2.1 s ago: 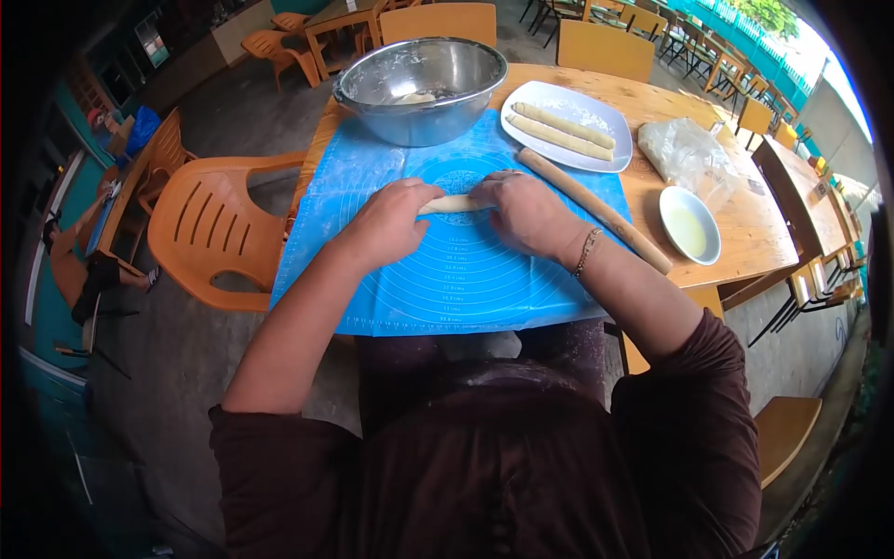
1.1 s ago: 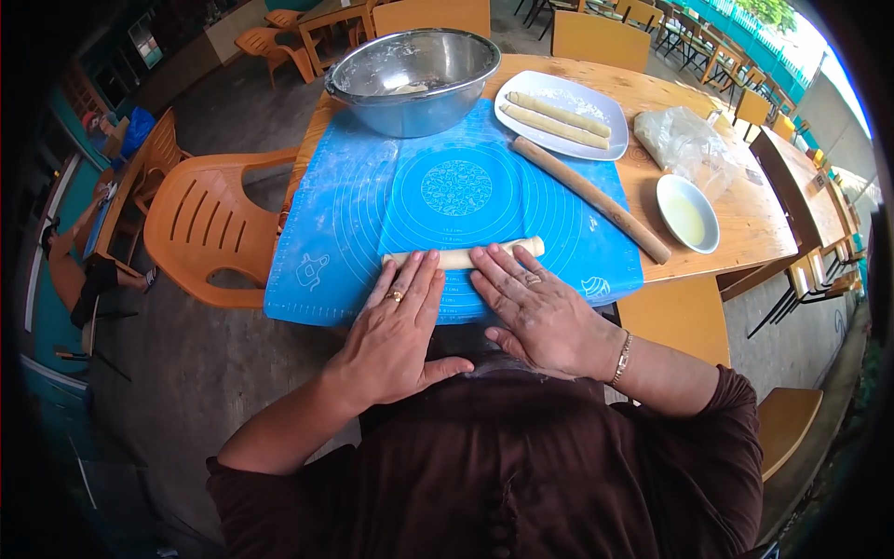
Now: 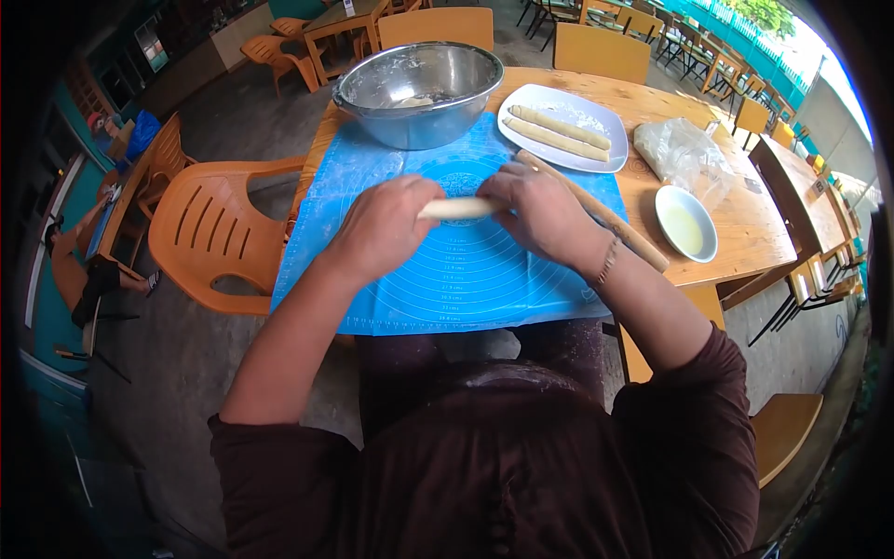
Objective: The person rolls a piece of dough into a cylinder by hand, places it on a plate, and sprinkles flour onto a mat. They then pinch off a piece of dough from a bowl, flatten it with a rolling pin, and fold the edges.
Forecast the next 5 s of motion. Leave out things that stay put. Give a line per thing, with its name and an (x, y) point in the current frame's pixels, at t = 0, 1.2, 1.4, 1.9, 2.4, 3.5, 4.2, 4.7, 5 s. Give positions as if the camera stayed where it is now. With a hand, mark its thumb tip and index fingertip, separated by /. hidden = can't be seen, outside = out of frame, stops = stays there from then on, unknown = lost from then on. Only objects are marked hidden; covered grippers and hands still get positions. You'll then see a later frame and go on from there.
rolled dough cylinder: (458, 208) (468, 258) (480, 262) (473, 300) (458, 197) (469, 260) (466, 186) (465, 203) (472, 227)
left hand: (434, 224)/(442, 203) (490, 356)/(464, 280) (468, 269)/(451, 217) (445, 313)/(454, 289) (437, 193)/(435, 178) (459, 279)/(454, 233) (439, 204)/(443, 183) (480, 223)/(452, 181) (483, 295)/(463, 228)
right hand: (499, 219)/(486, 202) (502, 333)/(497, 287) (503, 270)/(496, 231) (512, 313)/(499, 291) (488, 183)/(478, 175) (494, 287)/(484, 239) (492, 182)/(483, 175) (466, 223)/(469, 178) (490, 288)/(490, 231)

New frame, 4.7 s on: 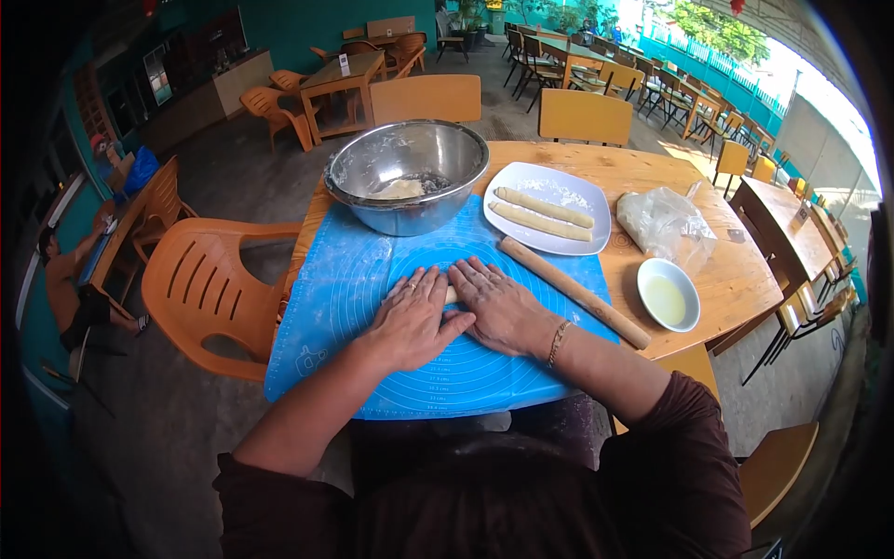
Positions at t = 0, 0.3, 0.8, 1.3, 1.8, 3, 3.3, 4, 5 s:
rolled dough cylinder: (451, 293) (458, 322) (454, 341) (445, 296) (459, 299) hidden hidden (455, 357) (459, 341)
left hand: (466, 314)/(438, 270) (468, 386)/(449, 321) (426, 356)/(427, 327) (407, 311)/(410, 289) outside (474, 270)/(441, 246) (486, 340)/(441, 281) (432, 365)/(430, 334) (475, 295)/(436, 259)
right hand: (452, 313)/(455, 267) (475, 378)/(475, 324) (492, 359)/(486, 321) (504, 299)/(491, 283) (507, 309)/(501, 291) (444, 299)/(445, 251) (458, 344)/(453, 279) (491, 363)/(482, 320) (453, 297)/(451, 257)

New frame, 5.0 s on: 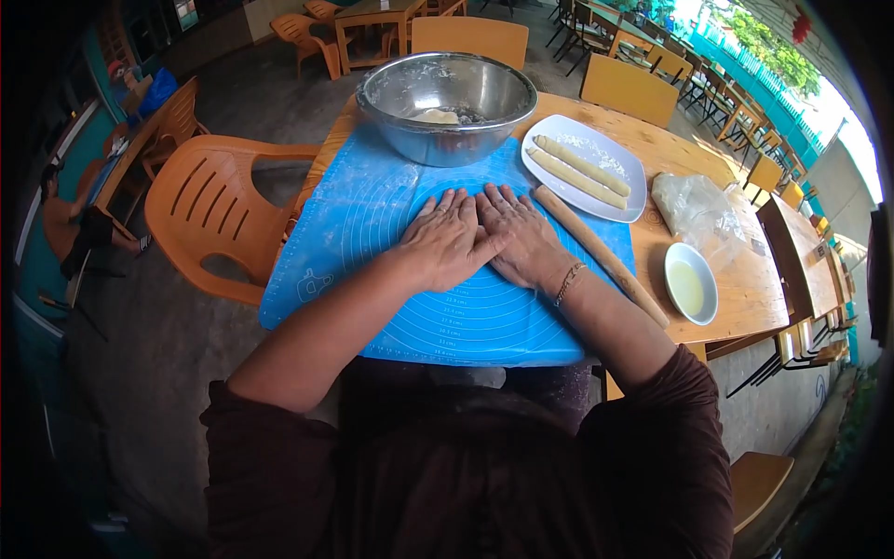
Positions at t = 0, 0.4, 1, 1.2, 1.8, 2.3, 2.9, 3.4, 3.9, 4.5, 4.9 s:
rolled dough cylinder: (481, 284) (484, 278) (481, 289) (487, 299) (490, 342) (515, 411) (532, 275) (484, 218) (486, 254) (490, 286) (490, 301)
left hand: (504, 239)/(465, 195) (505, 364)/(475, 267) (513, 200)/(484, 183) (516, 249)/(473, 208) (502, 371)/(483, 298) (480, 438)/(485, 389) (491, 294)/(509, 250) (479, 189)/(465, 174) (496, 315)/(479, 232) (503, 211)/(500, 198) (522, 315)/(485, 242)
right hand: (478, 237)/(481, 196) (491, 333)/(503, 267) (481, 230)/(480, 191) (475, 263)/(475, 212) (493, 348)/(501, 292) (583, 422)/(584, 386) (589, 301)/(583, 267) (502, 192)/(498, 169) (483, 300)/(499, 230) (506, 243)/(508, 204) (484, 305)/(487, 250)

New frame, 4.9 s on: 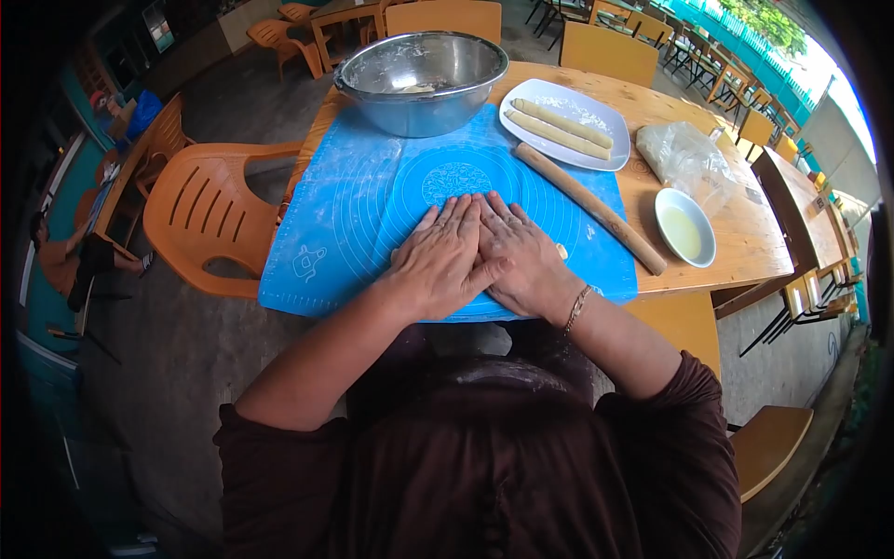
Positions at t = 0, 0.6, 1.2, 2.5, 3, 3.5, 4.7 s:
rolled dough cylinder: (479, 256) (479, 292) (455, 203) (470, 278) (523, 215) (588, 111) (583, 115)
left hand: (510, 263)/(469, 200) (450, 301)/(462, 280) (438, 151)/(429, 168) (425, 301)/(429, 275) (473, 212)/(472, 194) (554, 90)/(555, 84) (548, 97)/(559, 95)
right hand: (475, 261)/(471, 207) (531, 300)/(513, 277) (474, 159)/(468, 147) (536, 294)/(525, 262) (590, 231)/(585, 212) (636, 126)/(632, 118) (665, 128)/(657, 125)

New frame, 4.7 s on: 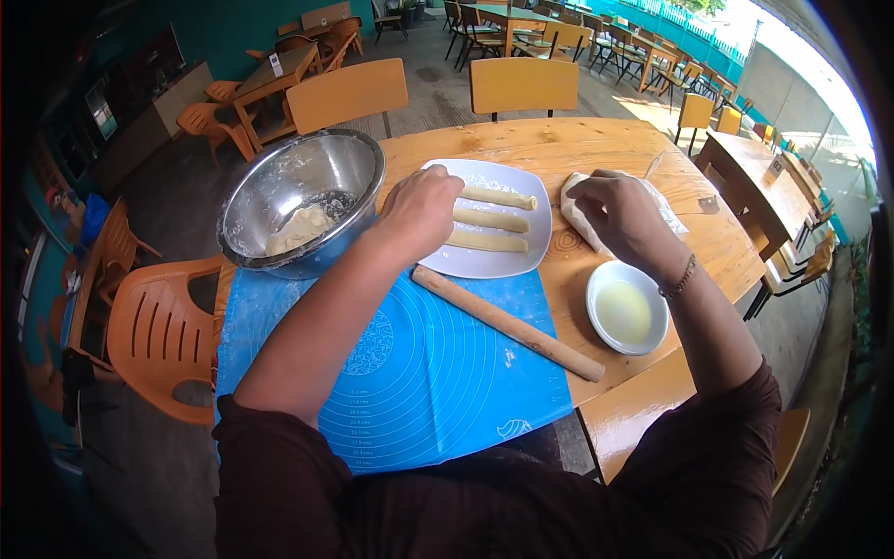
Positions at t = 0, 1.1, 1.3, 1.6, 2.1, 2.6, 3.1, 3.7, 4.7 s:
left hand: (436, 199)/(452, 188) (291, 286)/(286, 298) (292, 288)/(287, 299) (291, 287)/(289, 293) (291, 290)/(289, 294) (296, 292)/(295, 294) (298, 294)/(296, 295) (305, 300)/(302, 296) (299, 304)/(299, 298)
right hand: (586, 204)/(575, 200) (693, 259)/(688, 248) (658, 224)/(652, 219) (615, 203)/(615, 202) (597, 199)/(600, 196) (601, 200)/(599, 187) (626, 174)/(619, 172) (692, 210)/(692, 208) (343, 350)/(362, 293)

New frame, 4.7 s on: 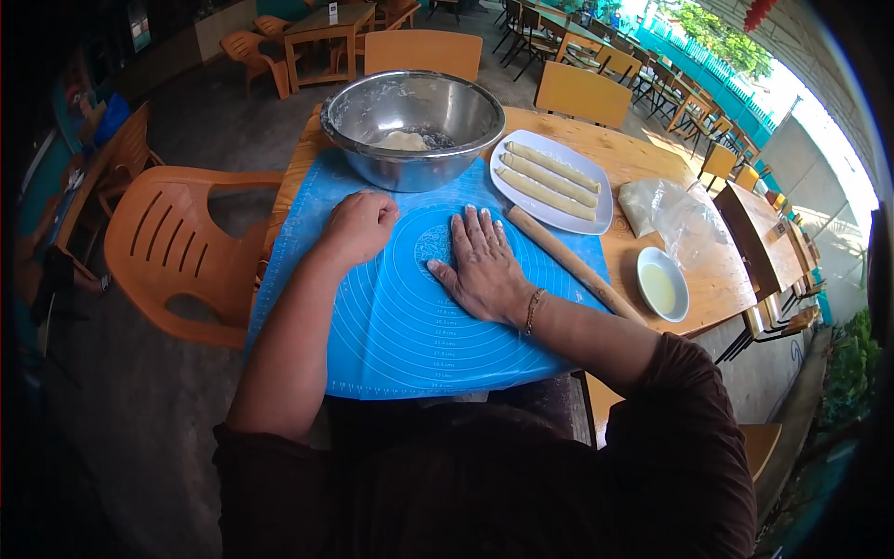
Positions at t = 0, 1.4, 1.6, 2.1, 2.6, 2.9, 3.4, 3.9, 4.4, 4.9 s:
rolled dough cylinder: (552, 165) (552, 165) (552, 165) (552, 165) (552, 165) (552, 165) (595, 129) (577, 122) (569, 133) (577, 156)
white square plate: (550, 180) (550, 180) (550, 180) (550, 180) (550, 180) (551, 183) (593, 153) (571, 152) (562, 164) (574, 180)
left hand: (393, 211)/(389, 208) (403, 233)/(393, 207) (402, 244)/(391, 213) (423, 239)/(412, 223) (495, 172)/(495, 178) (511, 186)/(509, 182) (546, 157)/(551, 146) (512, 161)/(512, 142) (501, 172)/(504, 151) (530, 191)/(531, 183)
right hand: (433, 263)/(458, 217) (487, 321)/(486, 264) (466, 311)/(465, 255) (580, 221)/(574, 221) (602, 221)/(595, 227) (607, 222)/(600, 226) (629, 207)/(614, 210) (558, 171)/(558, 159) (560, 184)/(558, 177) (664, 171)/(644, 196)

